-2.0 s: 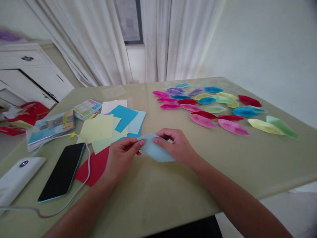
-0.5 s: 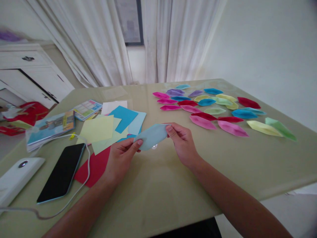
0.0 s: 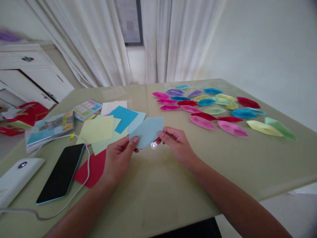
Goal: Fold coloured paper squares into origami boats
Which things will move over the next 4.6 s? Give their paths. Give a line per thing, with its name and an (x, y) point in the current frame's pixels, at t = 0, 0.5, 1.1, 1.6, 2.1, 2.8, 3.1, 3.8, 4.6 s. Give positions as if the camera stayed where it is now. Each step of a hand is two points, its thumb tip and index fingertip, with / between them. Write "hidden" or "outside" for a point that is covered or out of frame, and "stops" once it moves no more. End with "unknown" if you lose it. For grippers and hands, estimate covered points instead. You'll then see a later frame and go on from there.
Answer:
left hand: (139, 139)/(140, 145) (147, 144)/(145, 146) (142, 140)/(137, 128) (140, 139)/(136, 128) (138, 138)/(135, 126) (137, 140)/(137, 137) (139, 140)/(137, 132) (135, 136)/(137, 135) (143, 143)/(143, 134)
right hand: (157, 133)/(155, 140) (158, 130)/(157, 139) (161, 129)/(162, 122) (158, 135)/(157, 121) (159, 130)/(161, 123) (158, 135)/(157, 133) (159, 136)/(155, 135) (157, 132)/(157, 138) (158, 133)/(159, 141)

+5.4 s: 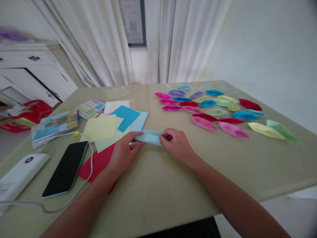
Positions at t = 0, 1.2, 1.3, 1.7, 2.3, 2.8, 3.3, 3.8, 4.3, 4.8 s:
left hand: (144, 142)/(143, 134) (141, 144)/(143, 140) (142, 144)/(143, 140) (140, 144)/(143, 140) (146, 147)/(147, 142) (148, 150)/(150, 142) (147, 150)/(148, 145) (146, 150)/(147, 145) (146, 150)/(145, 148) (145, 147)/(145, 146)
right hand: (160, 137)/(160, 139) (156, 148)/(158, 141) (159, 147)/(158, 142) (161, 147)/(158, 143) (159, 146)/(154, 143) (158, 148)/(151, 145) (158, 149)/(152, 146) (159, 151)/(153, 147) (160, 150)/(155, 146) (161, 148)/(155, 144)

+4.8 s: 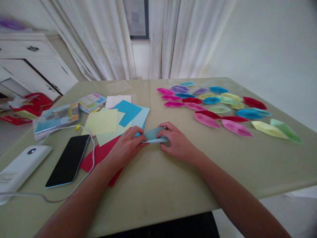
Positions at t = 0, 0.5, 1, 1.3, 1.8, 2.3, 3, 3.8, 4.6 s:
light blue folded paper: (154, 136) (151, 133) (153, 131) (154, 131) (152, 132) (149, 131) (147, 133) (148, 147) (143, 155)
left hand: (147, 142)/(147, 141) (143, 138)/(142, 139) (145, 137)/(144, 137) (145, 136)/(144, 135) (144, 138)/(145, 138) (142, 134)/(142, 137) (148, 140)/(150, 137) (149, 141)/(152, 140) (153, 142)/(151, 149)
right hand: (162, 144)/(157, 140) (163, 140)/(157, 136) (167, 136)/(161, 130) (168, 135)/(162, 130) (164, 137)/(158, 134) (161, 140)/(157, 135) (155, 141)/(152, 137) (156, 142)/(153, 141) (152, 145)/(154, 146)

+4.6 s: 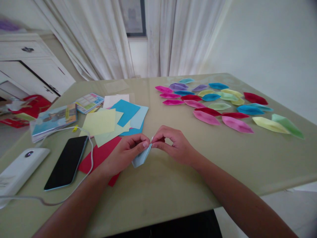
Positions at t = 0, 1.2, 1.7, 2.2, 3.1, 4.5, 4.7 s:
light blue folded paper: (142, 155) (147, 149) (149, 131) (151, 128) (153, 130) (152, 133) (151, 134)
left hand: (151, 141)/(149, 148) (151, 142)/(152, 145) (145, 138)/(146, 138) (143, 135)/(142, 133) (144, 137)/(145, 133) (146, 141)/(148, 143) (145, 142)/(147, 146)
right hand: (150, 145)/(152, 145) (152, 144)/(155, 136) (160, 134)/(160, 133) (161, 133)/(161, 133) (159, 134)/(160, 136) (156, 141)/(154, 140) (158, 141)/(157, 141)

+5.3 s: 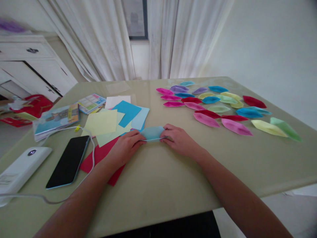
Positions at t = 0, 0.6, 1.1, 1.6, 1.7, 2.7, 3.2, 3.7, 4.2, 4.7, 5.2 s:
light blue folded paper: (153, 134) (151, 133) (153, 133) (151, 128) (149, 125) (161, 141) (159, 138) (158, 141) stops
left hand: (144, 140)/(146, 143) (146, 141)/(148, 142) (145, 142)/(148, 143) (144, 138)/(148, 141) (144, 137)/(148, 138) (148, 142)/(151, 143) (150, 146)/(153, 143) (147, 140)/(148, 145) (149, 143)/(152, 145) (147, 141)/(149, 142) (148, 141)/(149, 142)
right hand: (162, 139)/(160, 141) (161, 139)/(160, 141) (159, 140)/(159, 140) (162, 132)/(160, 130) (162, 130)/(160, 125) (171, 143)/(163, 141) (171, 138)/(165, 137) (169, 140)/(167, 141) (171, 139)/(166, 140) (169, 143)/(164, 142) (166, 145)/(163, 144)

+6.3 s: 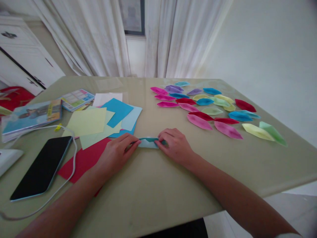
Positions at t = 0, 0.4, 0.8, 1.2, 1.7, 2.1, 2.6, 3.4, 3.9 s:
left hand: (140, 143)/(139, 144) (136, 144)/(143, 145) (139, 149)/(145, 141) (134, 145)/(143, 142) (136, 144)/(140, 146) (137, 142)/(137, 144) (137, 144)/(137, 144) (136, 144)/(140, 147) (140, 148)/(143, 147)
right hand: (156, 141)/(159, 143) (156, 140)/(156, 142) (159, 144)/(154, 143) (158, 148)/(155, 144) (158, 144)/(157, 143) (160, 141)/(157, 142) (160, 140)/(160, 141) (158, 144)/(158, 145) (157, 146)/(154, 146)

